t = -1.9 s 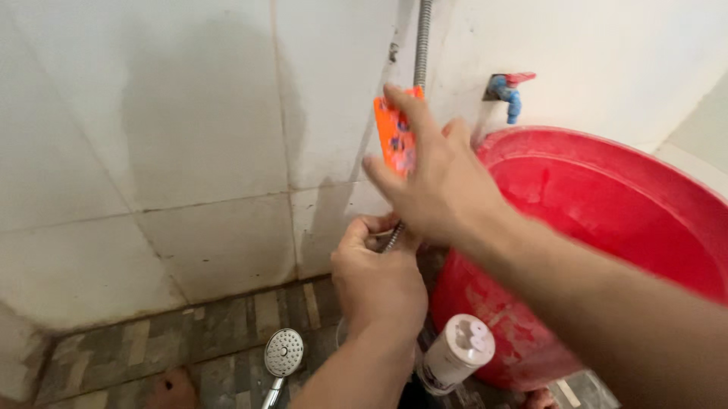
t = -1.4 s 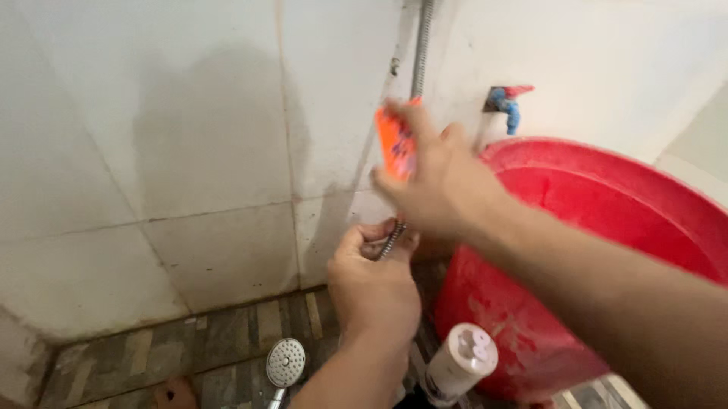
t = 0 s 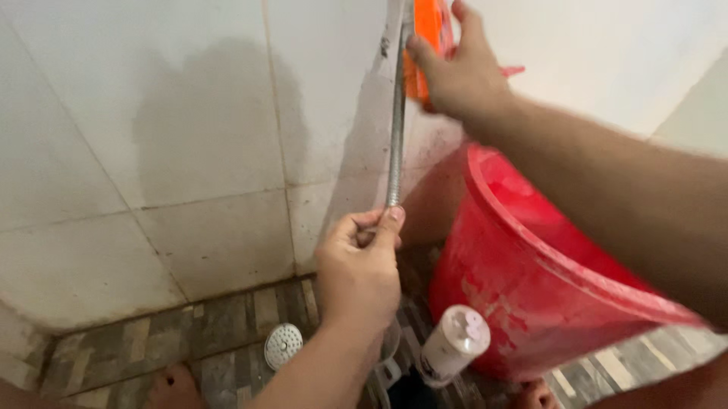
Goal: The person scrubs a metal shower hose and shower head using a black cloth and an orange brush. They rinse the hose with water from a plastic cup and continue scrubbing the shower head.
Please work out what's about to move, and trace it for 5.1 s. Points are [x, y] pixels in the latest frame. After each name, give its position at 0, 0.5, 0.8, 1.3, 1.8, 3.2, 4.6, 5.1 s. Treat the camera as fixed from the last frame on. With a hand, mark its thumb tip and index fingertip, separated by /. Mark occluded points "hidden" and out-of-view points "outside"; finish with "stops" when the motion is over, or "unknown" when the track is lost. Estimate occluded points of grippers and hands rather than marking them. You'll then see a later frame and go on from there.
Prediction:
orange scrub brush: [425, 48] [406, 31] [417, 23] [425, 31] [430, 33] [387, 182] [407, 82] [385, 199]
metal shower hose: [395, 182] [401, 183] [399, 174] [392, 179] [398, 179] [404, 127] [402, 203] [401, 144]
left hand: [398, 211]/[395, 221] [403, 216]/[399, 223] [398, 212]/[396, 221] [392, 217]/[393, 229] [385, 213]/[414, 240] [383, 224]/[405, 249] [415, 238]/[401, 237] [408, 236]/[393, 238]
right hand: [413, 54]/[445, 12] [403, 53]/[412, 9] [407, 57]/outside [417, 55]/[446, 22] [436, 7]/[437, 1] [389, 208]/[385, 142] [396, 101]/[385, 36] [390, 220]/[366, 156]

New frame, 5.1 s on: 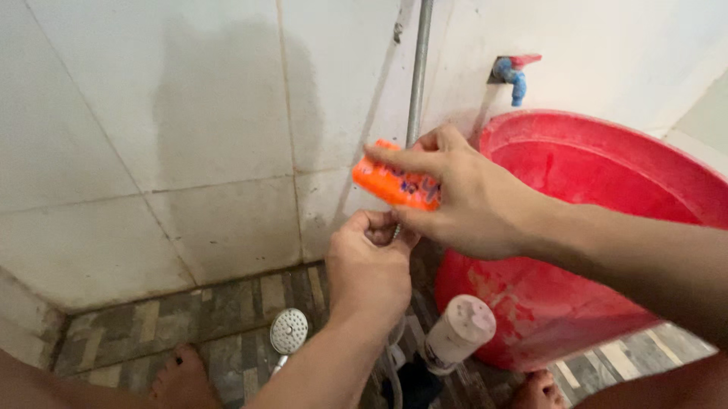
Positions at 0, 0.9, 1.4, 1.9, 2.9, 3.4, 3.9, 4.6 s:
orange scrub brush: [396, 181] [434, 73] [411, 190] [444, 18] [420, 153] [402, 108] [410, 71] [422, 21]
metal shower hose: [414, 125] [423, 189] [417, 132] [414, 186] [405, 199] [395, 192] [406, 188] [405, 189]
left hand: [418, 218]/[403, 221] [429, 224]/[414, 224] [415, 221]/[408, 226] [419, 224]/[410, 226] [408, 225]/[416, 231] [384, 220]/[402, 238] [397, 228]/[411, 238] [411, 232]/[396, 230]
right hand: [400, 202]/[378, 137] [423, 102]/[407, 46] [400, 208]/[375, 131] [413, 47]/outside [420, 176]/[394, 124] [397, 135]/[397, 77] [411, 43]/outside [403, 50]/[414, 19]

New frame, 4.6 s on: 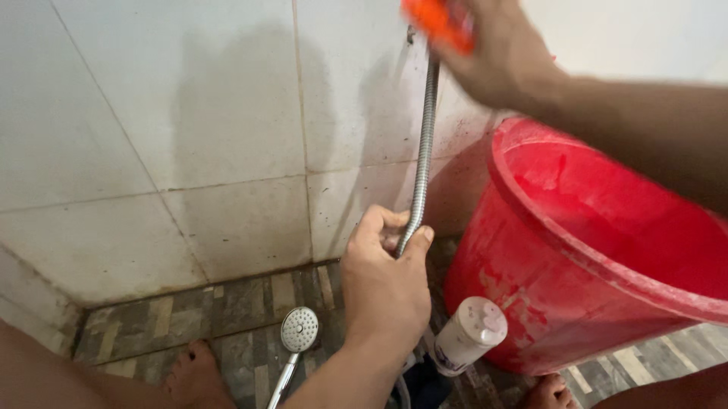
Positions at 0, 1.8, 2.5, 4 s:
orange scrub brush: [439, 20] [443, 26] [451, 85] [358, 254]
metal shower hose: [420, 187] [405, 193] [407, 208] [338, 223]
clear plastic cup: hidden [406, 330] [406, 330] [397, 284]
left hand: [425, 231]/[410, 228] [393, 227]/[416, 245] [384, 228]/[424, 256] [355, 231]/[339, 219]
right hand: [420, 50]/[430, 19] outside [465, 40]/[427, 68] [419, 267]/[416, 290]

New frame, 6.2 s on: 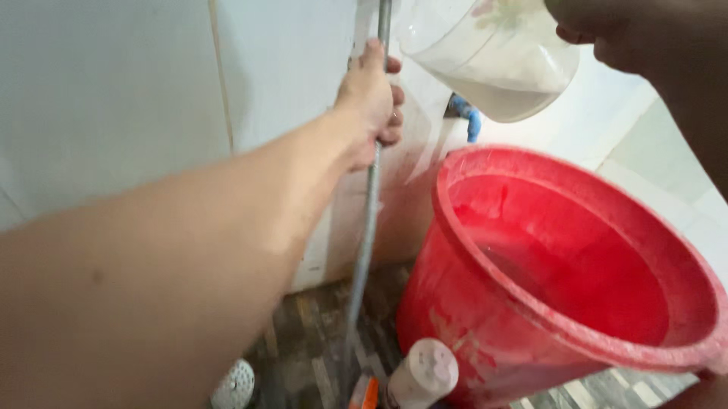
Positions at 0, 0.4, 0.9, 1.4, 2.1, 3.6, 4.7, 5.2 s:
metal shower hose: [371, 204] [416, 176] [407, 174] [387, 184] [398, 198] [366, 211] [382, 166] [391, 163]
clear plastic cup: hidden outside outside [489, 25] outside hidden [484, 43] [472, 42]
left hand: [373, 37]/[396, 63] [379, 12]/[418, 49] [391, 21]/[414, 57] [390, 66]/[406, 97] [385, 105]/[418, 143] [363, 212]/[380, 232] outside/[411, 33] outside/[401, 33]

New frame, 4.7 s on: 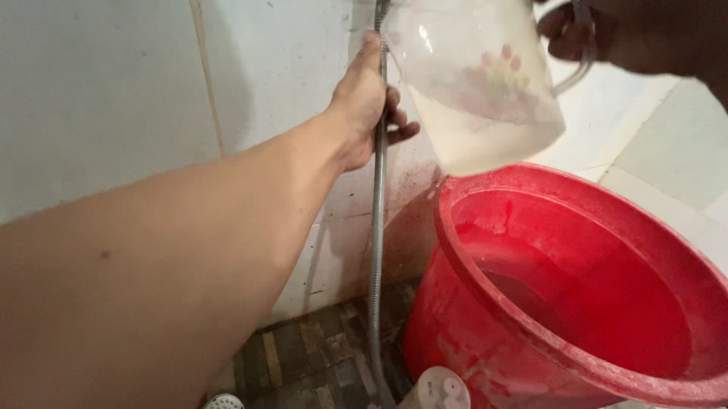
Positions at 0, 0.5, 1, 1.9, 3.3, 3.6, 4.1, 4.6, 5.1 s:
metal shower hose: [379, 204] [389, 201] [369, 211] [363, 219] [335, 267] [313, 289] [299, 332] [315, 330] [315, 330]
chrome shower head: [224, 402] [224, 402] [224, 402] [224, 402] [224, 402] [224, 402] [224, 402] outside outside
clear plastic cup: [478, 85] [468, 85] [457, 84] [462, 100] [445, 295] [433, 355] outside outside outside
left hand: [372, 39]/[403, 72] [364, 31]/[393, 71] [366, 53]/[394, 89] [359, 69]/[383, 97] [333, 266]/[359, 302] [319, 259]/[343, 299] [322, 375]/[325, 399] outside outside

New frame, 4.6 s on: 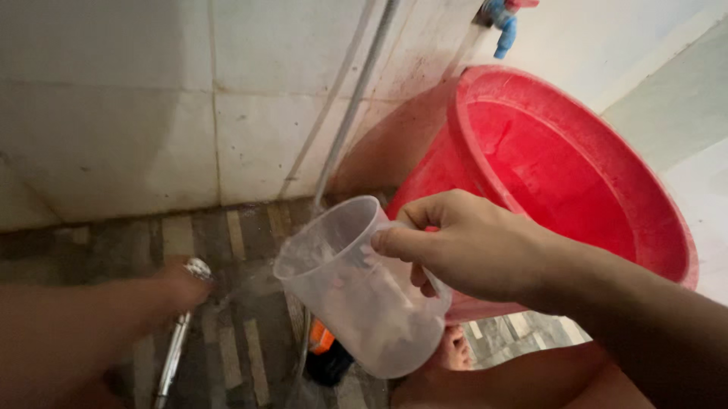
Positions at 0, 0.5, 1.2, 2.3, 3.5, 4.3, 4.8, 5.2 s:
orange scrub brush: [322, 333] [322, 333] [322, 333] [322, 333] [315, 311] [414, 148] hidden hidden
metal shower hose: [330, 165] [330, 165] [326, 178] [324, 177] [277, 240] [357, 62] outside outside
chrome shower head: [196, 273] [236, 285] [290, 274] [202, 234] [245, 264] [298, 153] [303, 152] [303, 162]
clear plastic cup: [362, 286] [334, 283] [378, 271] [326, 230] [347, 237] stops
left hand: [237, 293]/[208, 266] [222, 306]/[206, 269] [296, 276]/[291, 291] [213, 238]/[189, 262] [247, 267]/[236, 291] [258, 143]/[323, 204] [272, 117]/[353, 171] [308, 141]/[359, 180]
right hand: [377, 239]/[414, 276] [331, 244]/[365, 266] [350, 237]/[379, 248] [350, 214]/[345, 220] [307, 309]/[317, 310] [375, 120]/[378, 125] [308, 120]/[321, 28] [318, 198]/[334, 90]

